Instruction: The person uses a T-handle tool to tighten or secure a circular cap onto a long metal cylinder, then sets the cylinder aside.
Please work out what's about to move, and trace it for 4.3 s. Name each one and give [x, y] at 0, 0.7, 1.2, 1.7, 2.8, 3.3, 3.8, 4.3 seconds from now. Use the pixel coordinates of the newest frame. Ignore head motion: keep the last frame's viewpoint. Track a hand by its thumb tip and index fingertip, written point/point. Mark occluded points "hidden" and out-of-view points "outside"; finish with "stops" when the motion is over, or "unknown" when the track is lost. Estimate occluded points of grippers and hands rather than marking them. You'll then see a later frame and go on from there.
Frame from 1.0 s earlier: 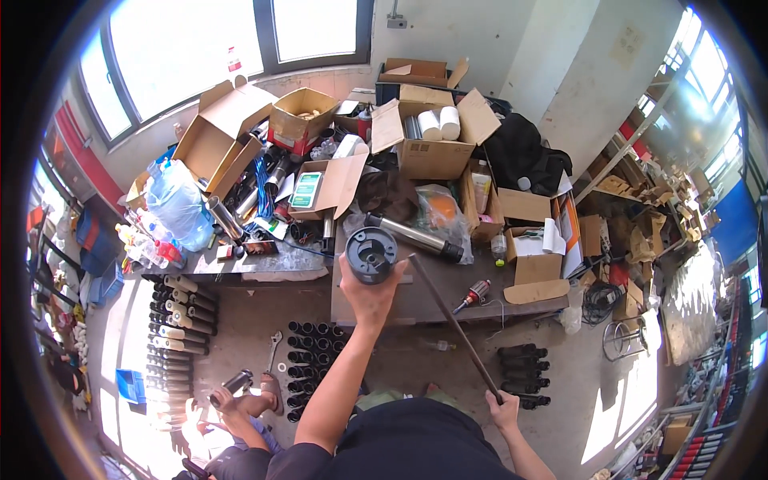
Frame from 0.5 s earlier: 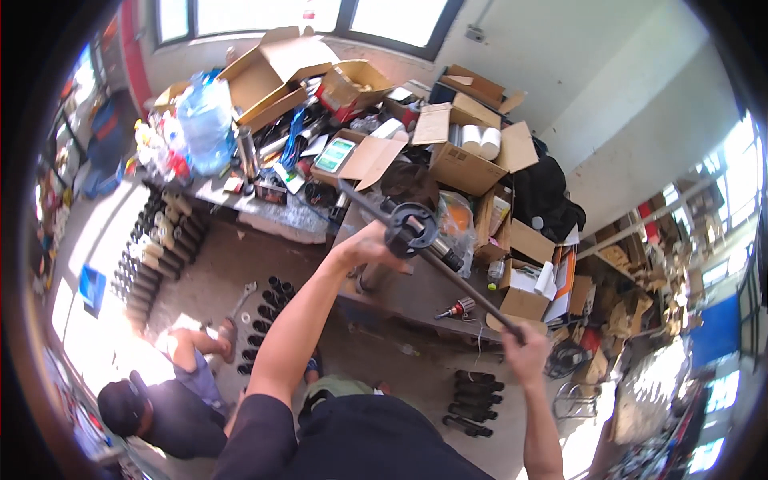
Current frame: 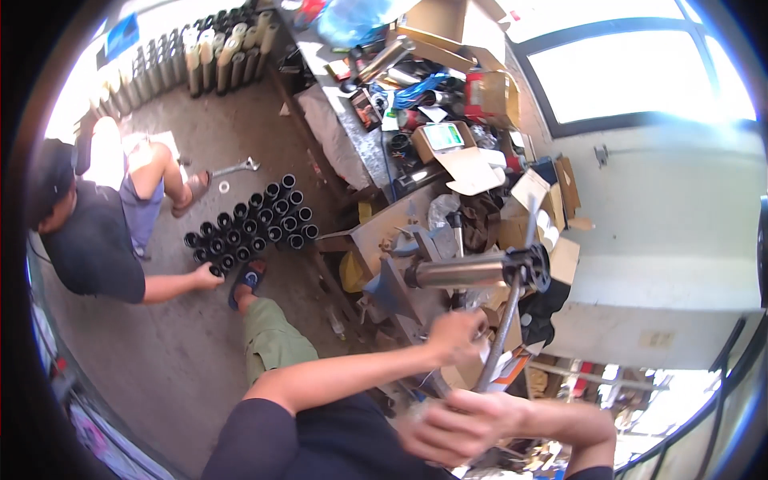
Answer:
steel cylinder with black end caps: [470, 271] [470, 271] [470, 271] [470, 271] [431, 225] [394, 319] [443, 362] [480, 338]
long dark metal rod: [510, 308] [527, 308] [498, 238] [505, 264] [527, 346] [395, 351] [398, 326] [380, 337]
left hand: [487, 337]/[481, 322] [513, 340]/[496, 362] [467, 236]/[460, 226] [494, 165]/[483, 161] [425, 236]/[443, 204] [375, 351]/[365, 313] [440, 333]/[447, 377] [491, 324]/[471, 353]
right hand: [426, 419]/[422, 414] [549, 228]/[546, 230] [547, 233]/[546, 230] [537, 336]/[521, 342] [534, 383]/[513, 384] [365, 399]/[348, 406] [366, 366]/[357, 373] [346, 378]/[336, 386]

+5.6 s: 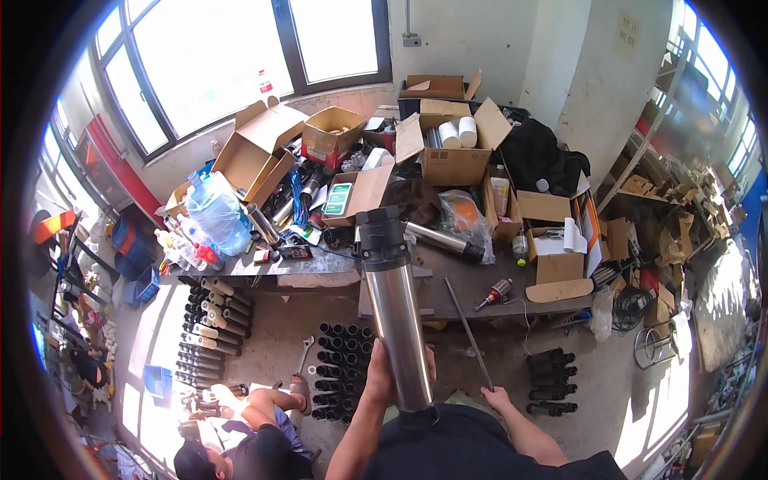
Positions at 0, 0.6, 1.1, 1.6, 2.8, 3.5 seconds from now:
steel cylinder with black end caps: [396, 312] [394, 333] [390, 252] [398, 258] [406, 268] [404, 314]
long dark metal rod: [469, 336] [474, 332] [474, 268] [492, 264] [443, 303] [438, 293]
left hand: [370, 337]/[422, 336] [379, 325]/[409, 323] [386, 241]/[400, 247] [387, 241]/[405, 248] [408, 317]/[425, 285] [385, 327]/[424, 324]
right hand: [481, 388]/[483, 396] [497, 388]/[503, 400] [526, 315]/[534, 324] [558, 287]/[571, 291] [461, 352]/[465, 361] [448, 343]/[454, 345]

